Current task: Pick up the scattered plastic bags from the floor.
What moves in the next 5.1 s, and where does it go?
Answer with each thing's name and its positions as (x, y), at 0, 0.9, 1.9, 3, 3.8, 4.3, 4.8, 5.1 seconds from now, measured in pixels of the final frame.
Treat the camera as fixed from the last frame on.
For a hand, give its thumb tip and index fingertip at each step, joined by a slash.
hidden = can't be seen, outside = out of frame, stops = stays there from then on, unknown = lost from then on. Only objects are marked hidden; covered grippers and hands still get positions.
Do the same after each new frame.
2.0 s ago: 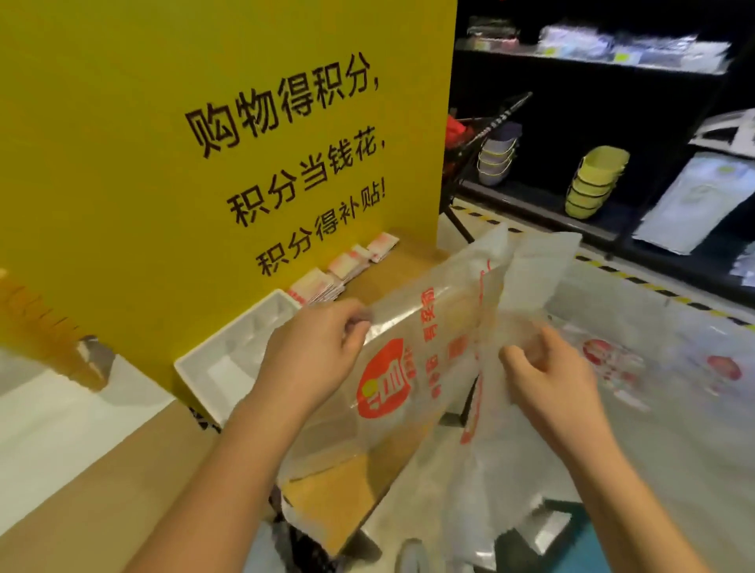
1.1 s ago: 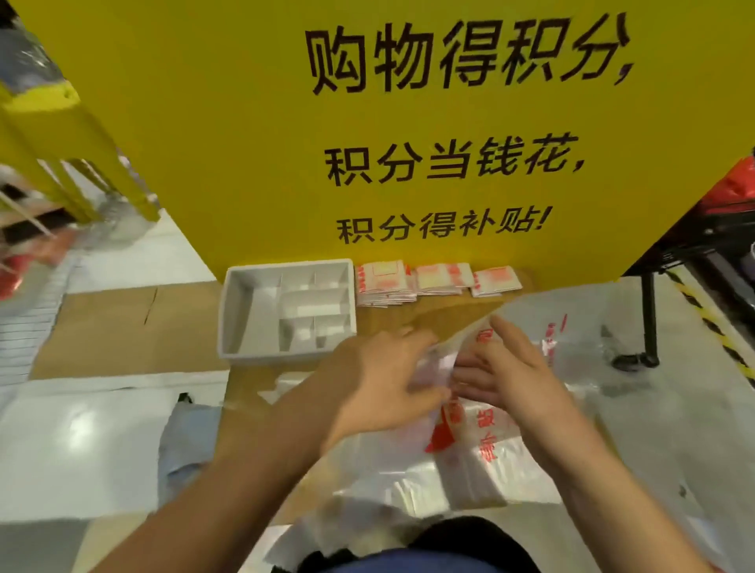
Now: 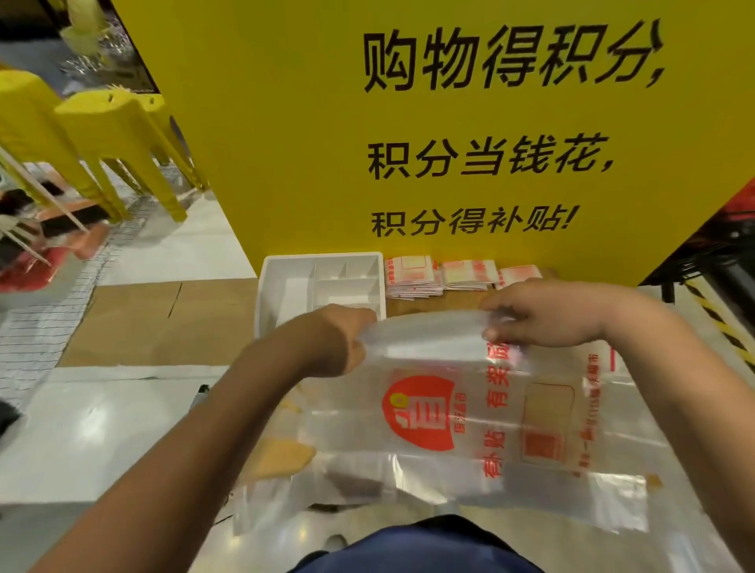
clear plastic bag with red print: (448, 413) (451, 415) (421, 405) hidden hidden hidden hidden hidden
left hand: (365, 345)/(374, 334) (424, 453)/(419, 405) (227, 405)/(195, 373) unknown
right hand: (482, 340)/(479, 343) (460, 334)/(455, 325) (290, 389)/(278, 359) unknown

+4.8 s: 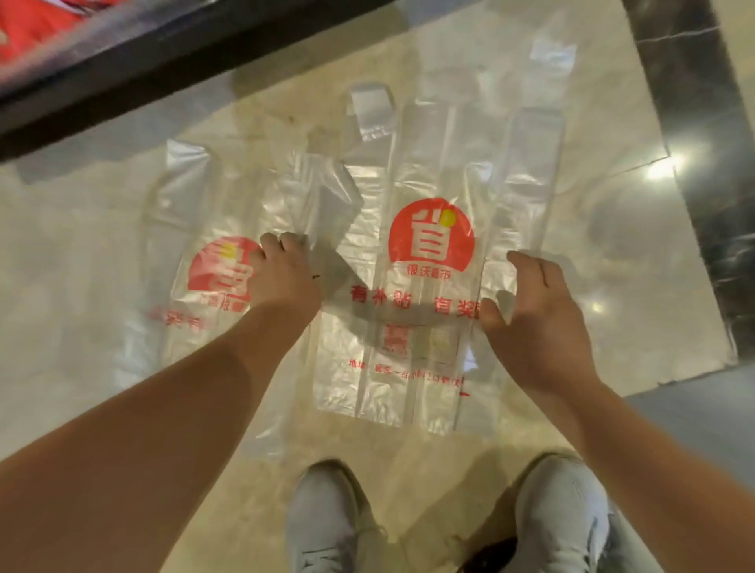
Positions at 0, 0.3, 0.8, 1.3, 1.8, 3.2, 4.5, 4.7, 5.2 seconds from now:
left hand: (300, 275)/(285, 247) (259, 251)/(255, 249) unknown
right hand: (487, 296)/(508, 256) (488, 281)/(506, 280) unknown

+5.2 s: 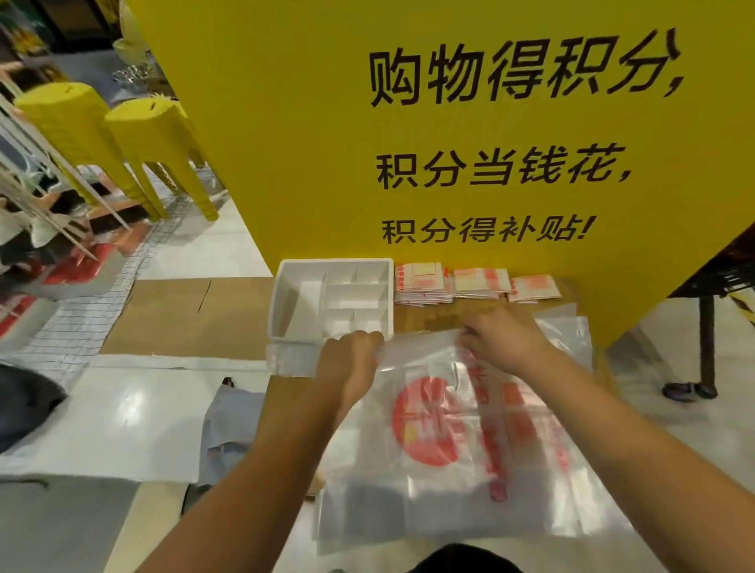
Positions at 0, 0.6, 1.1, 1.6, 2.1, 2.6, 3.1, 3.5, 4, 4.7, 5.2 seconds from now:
left hand: (367, 351)/(376, 352) (390, 343)/(385, 305) (504, 361)/(517, 297) outside unknown
right hand: (462, 333)/(468, 333) (452, 341)/(452, 315) (543, 405)/(571, 370) outside unknown

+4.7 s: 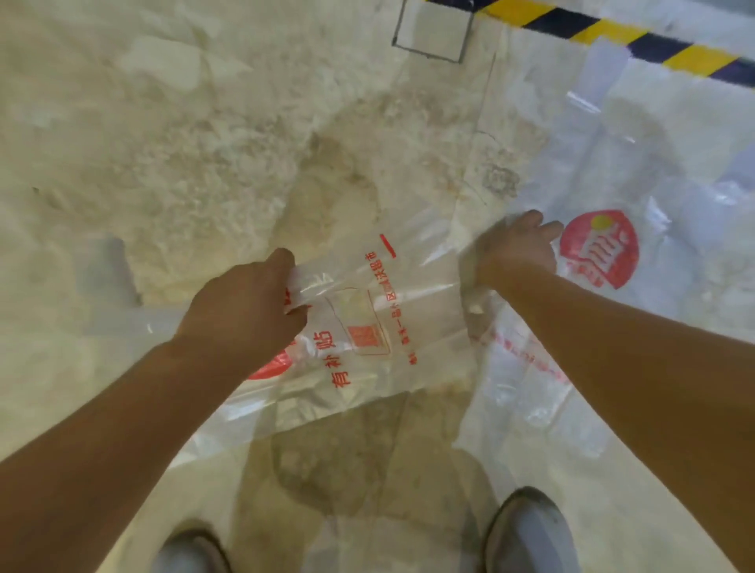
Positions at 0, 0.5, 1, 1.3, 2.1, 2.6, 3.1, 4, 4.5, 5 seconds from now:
clear plastic bag with red print: (307, 343) (189, 217) hidden hidden hidden hidden hidden hidden hidden hidden
clear plastic bag with red print: (587, 278) (559, 251) hidden hidden hidden hidden hidden hidden hidden hidden
left hand: (309, 302)/(287, 279) (40, 199)/outside unknown
right hand: (497, 243)/(535, 220) (653, 180)/(609, 209) unknown

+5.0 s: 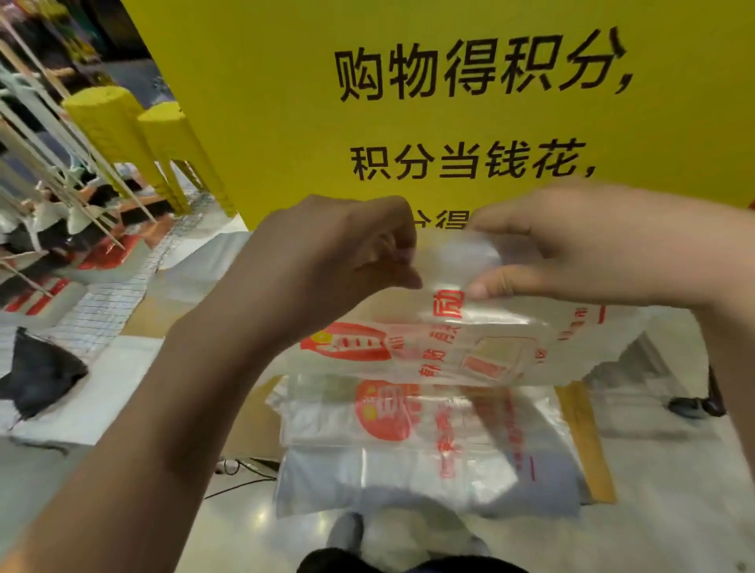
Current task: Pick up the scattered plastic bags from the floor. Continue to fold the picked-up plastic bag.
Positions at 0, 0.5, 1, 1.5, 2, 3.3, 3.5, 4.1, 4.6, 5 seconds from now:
clear plastic bag with red print: (413, 325) (400, 420) (422, 413) (409, 405) (409, 405) (394, 453) (383, 457) (384, 456) (399, 430) (371, 388)
left hand: (424, 276)/(406, 250) (342, 332)/(335, 327) (374, 366)/(380, 336) (385, 400)/(376, 360) (386, 404)/(382, 362) (337, 475)/(343, 466) (346, 478)/(335, 473) (328, 469)/(329, 447) (332, 486)/(335, 451) (397, 512)/(379, 466)
right hand: (462, 294)/(480, 266) (443, 326)/(450, 338) (472, 346)/(464, 341) (432, 398)/(445, 372) (438, 402)/(451, 366) (391, 506)/(394, 452) (362, 508)/(367, 455) (379, 453)/(375, 453) (383, 442)/(380, 443) (370, 368)/(369, 375)

